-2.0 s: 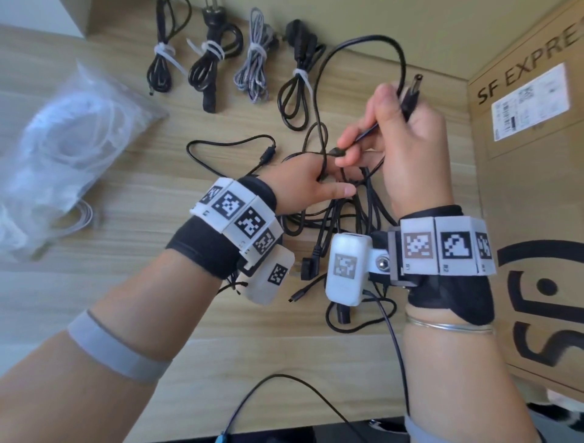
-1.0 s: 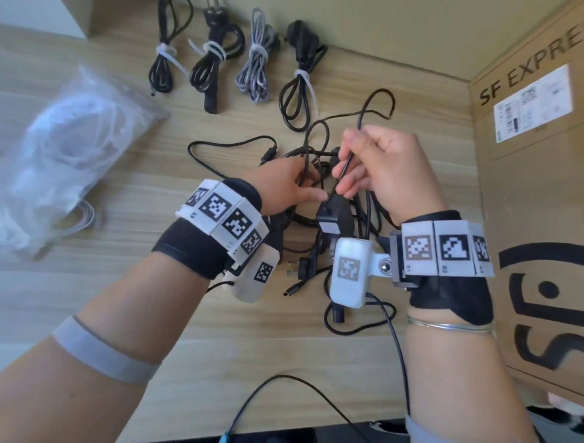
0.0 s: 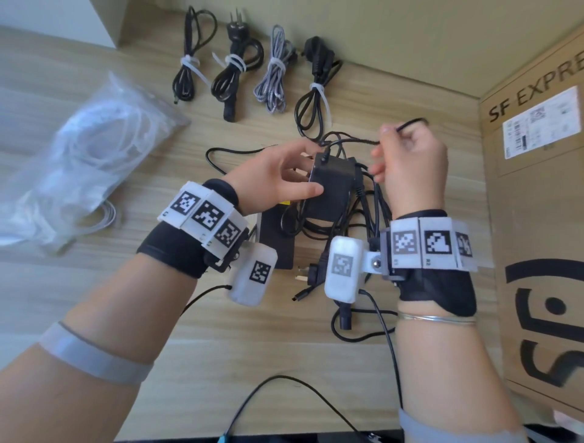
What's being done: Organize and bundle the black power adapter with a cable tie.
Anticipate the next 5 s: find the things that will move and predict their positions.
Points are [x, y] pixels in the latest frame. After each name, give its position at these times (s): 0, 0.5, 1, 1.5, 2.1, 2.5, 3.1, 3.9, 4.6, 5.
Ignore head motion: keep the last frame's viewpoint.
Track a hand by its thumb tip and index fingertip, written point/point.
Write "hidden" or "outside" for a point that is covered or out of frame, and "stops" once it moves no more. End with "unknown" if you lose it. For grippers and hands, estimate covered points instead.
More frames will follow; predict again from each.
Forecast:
small black power adapter with cord: [329, 188] [328, 155] [299, 154] [306, 185] [314, 74] [296, 103] [281, 158] [229, 76] [211, 124] [227, 159]
left hand: [320, 189]/[324, 169] [323, 153]/[313, 137] [297, 148]/[290, 127] [306, 178]/[308, 155] [306, 53]/[299, 30] [294, 96]/[288, 65] [276, 164]/[283, 132] [216, 77]/[202, 43] [208, 130]/[211, 94] [225, 162]/[233, 135]
right hand: [384, 125]/[379, 138] [342, 165]/[332, 183] [306, 183]/[311, 196] [338, 132]/[335, 135] [312, 124]/[295, 139] [296, 172]/[280, 170] [322, 110]/[319, 109] [243, 160]/[226, 147] [267, 150]/[231, 145] [268, 138]/[254, 130]

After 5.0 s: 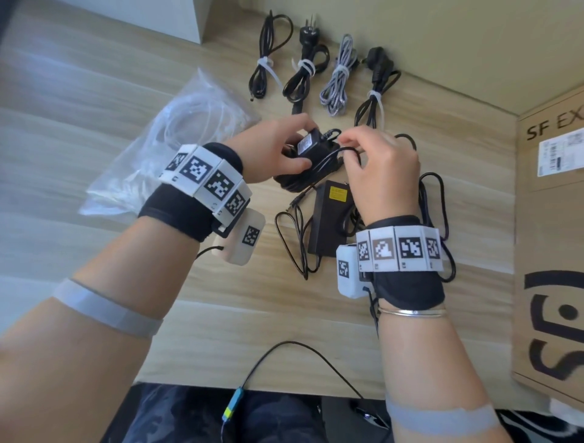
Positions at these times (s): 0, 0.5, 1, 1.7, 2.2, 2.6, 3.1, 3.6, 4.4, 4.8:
small black power adapter with cord: [310, 160] [339, 172] [320, 141] [248, 190] [196, 157] [204, 161] [238, 159] [228, 164] [272, 171] [270, 179]
clear plastic bag of cable ties: [166, 142] [166, 142] [166, 142] [166, 142] [166, 142] [166, 142] [197, 140] [194, 137] [203, 152] [203, 152]
white cable tie: hidden hidden hidden hidden hidden hidden [231, 201] [269, 204] [297, 199] [303, 179]
left hand: [308, 162]/[315, 138] [337, 173]/[348, 150] [318, 139]/[319, 120] [257, 220]/[246, 165] [212, 168]/[183, 135] [219, 175]/[193, 142] [250, 170]/[230, 141] [241, 175]/[219, 143] [282, 184]/[274, 156] [287, 186]/[276, 160]
right hand: [352, 146]/[340, 137] [344, 173]/[331, 179] [312, 188]/[307, 196] [252, 207]/[258, 209] [214, 196]/[209, 202] [208, 195]/[202, 207] [228, 192]/[234, 202] [278, 173]/[271, 178] [311, 176]/[300, 171] [301, 173]/[294, 180]

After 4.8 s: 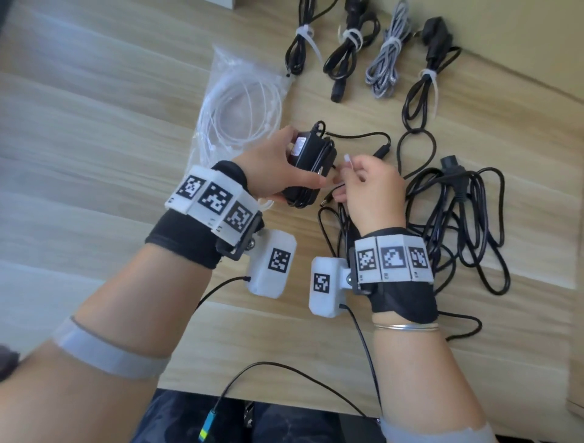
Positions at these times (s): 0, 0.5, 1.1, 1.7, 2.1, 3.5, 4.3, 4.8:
small black power adapter with cord: [308, 167] [317, 173] [319, 189] [320, 189] [318, 190] [317, 190] [321, 197] [336, 181]
white cable tie: [345, 169] [330, 169] [323, 167] [333, 166] [332, 167] [330, 168] [339, 175] [349, 167]
left hand: [329, 176]/[316, 145] [333, 184]/[308, 145] [330, 182]/[323, 138] [327, 168]/[329, 172] [328, 167]/[325, 170] [330, 173]/[328, 166] [342, 178]/[341, 172] [345, 167]/[339, 164]
right hand: [344, 162]/[335, 170] [328, 172]/[330, 181] [326, 168]/[321, 168] [338, 172]/[332, 173] [338, 177]/[328, 175] [331, 175]/[328, 177] [338, 164]/[339, 180] [355, 157]/[353, 178]

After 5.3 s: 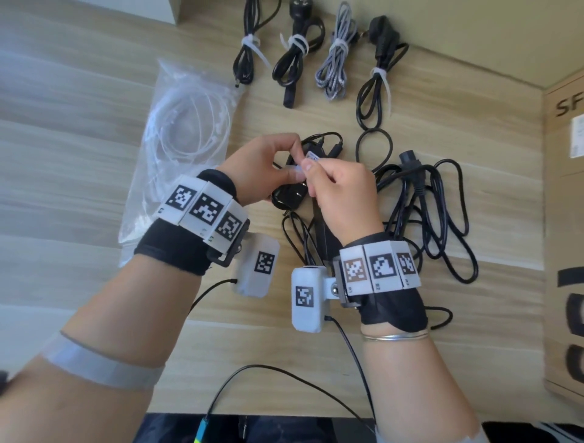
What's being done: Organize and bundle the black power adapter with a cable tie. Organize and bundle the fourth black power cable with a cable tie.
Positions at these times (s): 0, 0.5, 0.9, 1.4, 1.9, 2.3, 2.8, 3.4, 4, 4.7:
small black power adapter with cord: [295, 181] [380, 150] [457, 137] [466, 100] [434, 82] [425, 74] [435, 74] [430, 77] stops
black three-pin power cable: [407, 201] [407, 201] [407, 201] [407, 201] [407, 201] [407, 201] [407, 201] [407, 201] [371, 196] [367, 194]
white cable tie: [304, 164] [382, 144] [463, 135] [471, 97] [438, 78] [428, 70] [442, 70] [433, 70] stops
left hand: [309, 171]/[303, 169] [365, 152]/[397, 117] [443, 137]/[469, 98] [454, 110]/[460, 63] [433, 85]/[430, 58] [429, 73]/[428, 55] [437, 76]/[438, 62] [447, 131]/[449, 126] [412, 181]/[414, 165] [387, 163]/[415, 162]
right hand: [309, 158]/[316, 193] [398, 152]/[396, 154] [452, 139]/[476, 141] [464, 102]/[482, 98] [428, 97]/[440, 78] [422, 94]/[427, 67] [445, 83]/[442, 70] [446, 154]/[434, 148] [440, 196]/[433, 183] [415, 191]/[419, 187]

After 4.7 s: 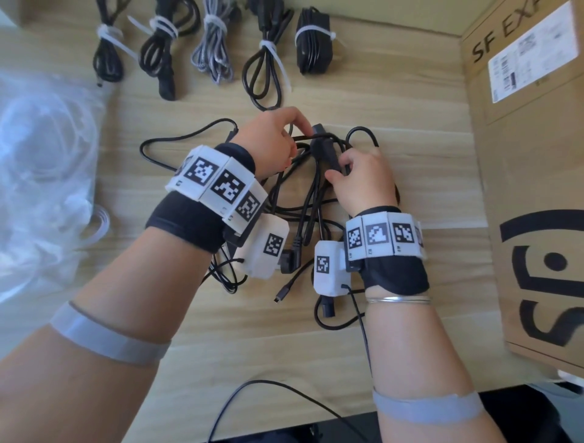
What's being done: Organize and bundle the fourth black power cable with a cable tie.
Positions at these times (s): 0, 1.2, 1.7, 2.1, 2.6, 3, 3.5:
black three-pin power cable: [306, 178] [297, 142] [285, 124] [296, 128] [304, 125] [293, 114] [282, 110]
left hand: [280, 140]/[310, 133] [316, 118]/[317, 95] [303, 109]/[301, 79] [310, 118]/[304, 86] [345, 142]/[336, 108] [318, 115]/[313, 96] [323, 105]/[302, 121]
right hand: [328, 166]/[334, 161] [294, 139]/[295, 119] [320, 165]/[298, 149] [348, 112]/[334, 103] [339, 84]/[332, 49] [340, 109]/[323, 70] [310, 139]/[334, 112]

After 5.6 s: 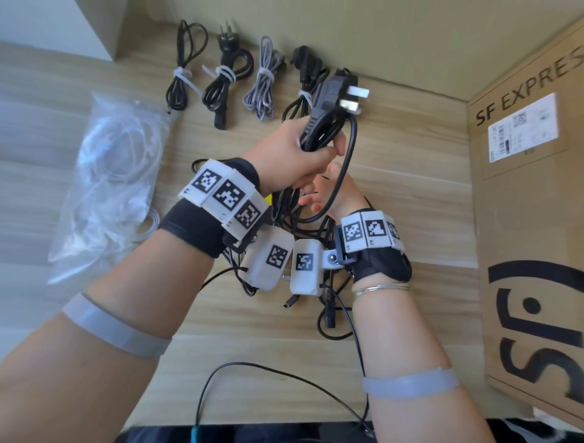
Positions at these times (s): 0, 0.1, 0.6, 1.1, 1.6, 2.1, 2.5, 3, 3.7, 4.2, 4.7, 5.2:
black three-pin power cable: [310, 151] [309, 149] [303, 152] [301, 157] [269, 160] [186, 168] [128, 180] [132, 185] [160, 189] [183, 173] [201, 181] [214, 197]
white cable tie: hidden hidden hidden hidden hidden hidden [147, 227] [150, 230] [216, 204] [233, 209] [226, 178] [197, 172]
left hand: [330, 154]/[334, 152] [331, 152]/[335, 152] [317, 157]/[325, 158] [311, 144]/[314, 130] [292, 168]/[294, 148] [210, 165]/[196, 168] [143, 172]/[135, 170] [153, 181]/[140, 182] [175, 188]/[169, 186] [209, 172]/[205, 170] [217, 181]/[214, 178] [217, 202]/[221, 184]
right hand: [310, 169]/[310, 169] [305, 168]/[306, 167] [302, 174]/[306, 171] [328, 157]/[309, 152] [284, 165]/[285, 164] [223, 166]/[214, 174] [147, 208]/[149, 217] [153, 214]/[155, 226] [229, 183]/[223, 192] [240, 183]/[230, 185] [229, 194]/[227, 194] [197, 175]/[200, 179]

